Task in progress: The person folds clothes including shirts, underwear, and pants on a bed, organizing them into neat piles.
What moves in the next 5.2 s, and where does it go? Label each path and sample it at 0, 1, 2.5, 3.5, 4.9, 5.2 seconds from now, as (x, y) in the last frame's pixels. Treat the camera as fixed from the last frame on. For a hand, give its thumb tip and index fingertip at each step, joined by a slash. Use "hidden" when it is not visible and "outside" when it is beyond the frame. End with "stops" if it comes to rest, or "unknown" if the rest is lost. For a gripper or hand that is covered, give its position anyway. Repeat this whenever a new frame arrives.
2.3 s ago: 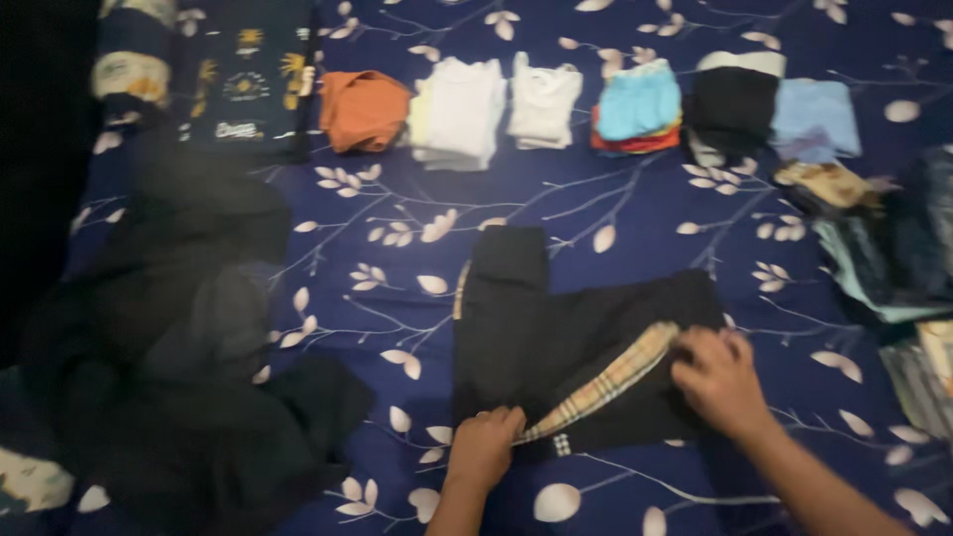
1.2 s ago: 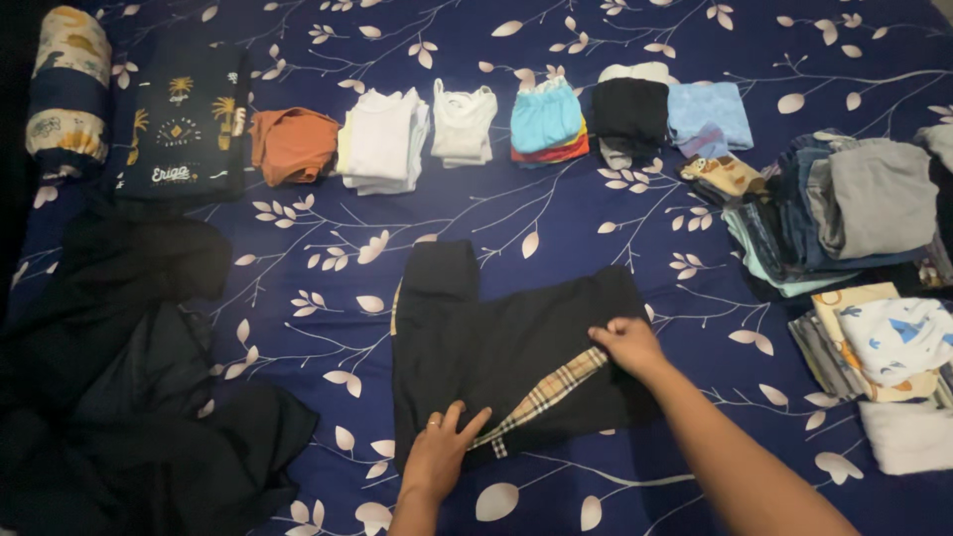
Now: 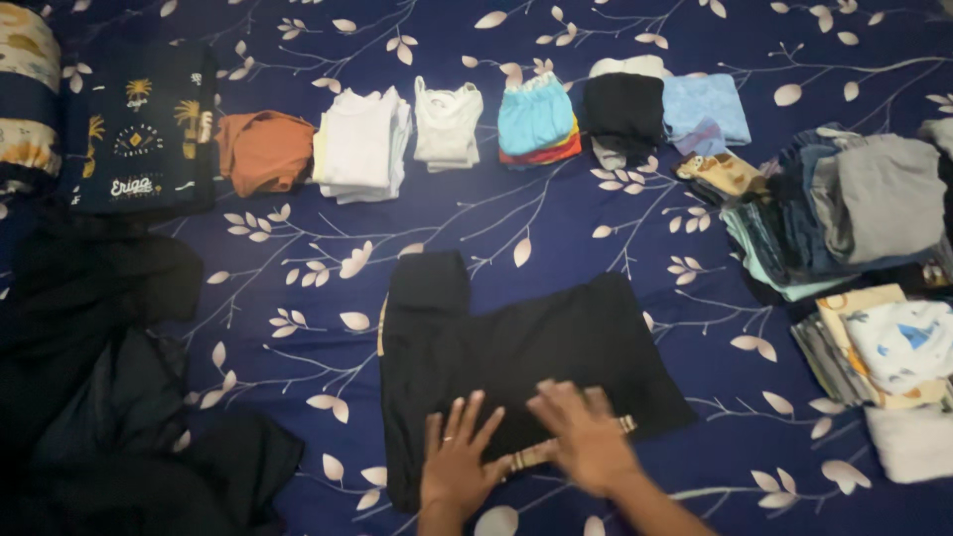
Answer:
black shirt with plaid trim: (514, 380) (506, 406) (515, 416) (413, 439) (576, 365) (581, 341)
left hand: (507, 456)/(495, 404) (384, 412)/(388, 413) (462, 442)/(432, 387) (397, 436)/(383, 415) (545, 346)/(495, 327) (741, 285)/(699, 241)
right hand: (544, 443)/(538, 394) (659, 380)/(658, 372) (555, 400)/(566, 349) (433, 437)/(437, 378) (692, 349)/(695, 336) (879, 285)/(832, 293)

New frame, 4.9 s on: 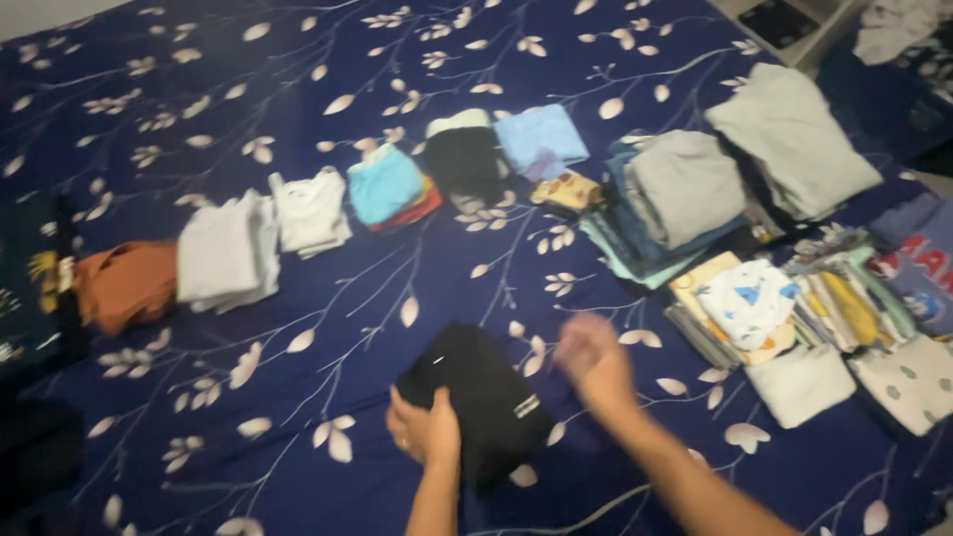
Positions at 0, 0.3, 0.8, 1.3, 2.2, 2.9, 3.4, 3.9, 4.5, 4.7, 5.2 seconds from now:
black shirt with plaid trim: (476, 399) (467, 377) (467, 377) (467, 377) (467, 377) (467, 377) (467, 377) (467, 377) (481, 436) (470, 448) (455, 469)
black shorts with plaid hem: hidden hidden hidden hidden (655, 229) (662, 250) (437, 284) (357, 450) (353, 485) stops
stack of folded grey pants and jeans: (677, 194) (677, 194) (658, 193) (657, 187) (716, 122) (722, 124) (677, 208) (655, 217) stops
left hand: (449, 389)/(397, 386) (590, 279)/(547, 250) (632, 225)/(646, 185) (612, 225)/(635, 197) (667, 247)/(641, 261) (655, 226)/(637, 216) (409, 310)/(394, 293) (279, 460)/(278, 426) (336, 509)/(333, 494) stops
right hand: (566, 351)/(568, 337) (707, 242)/(682, 257) (713, 217)/(678, 234) (672, 187)/(662, 194) (748, 134)/(715, 131) (747, 151)/(711, 148) (695, 223)/(670, 220) (581, 310)/(593, 317) (506, 425)/(521, 377) (481, 413)/(502, 356) (436, 433)/(429, 406)

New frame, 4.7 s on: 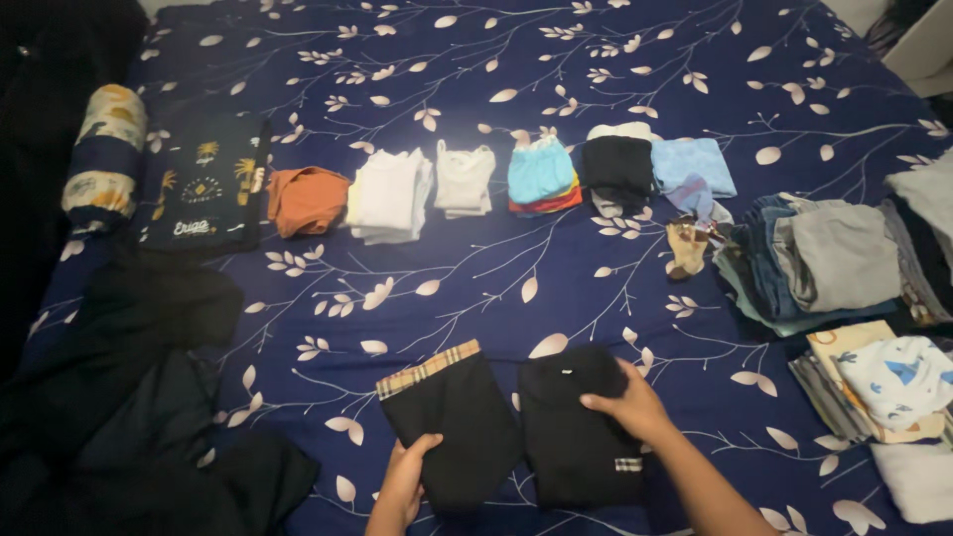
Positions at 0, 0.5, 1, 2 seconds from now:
black shirt with plaid trim: (578, 426) (576, 432) (584, 457) (581, 435)
black shorts with plaid hem: (451, 423) (449, 424) (430, 370) hidden
left hand: (437, 440)/(432, 425) (430, 442)/(426, 426) (420, 385)/(417, 367) (507, 401)/(533, 407)
right hand: (584, 404)/(613, 360) (546, 404)/(544, 378) (584, 459)/(571, 444) (550, 382)/(548, 359)

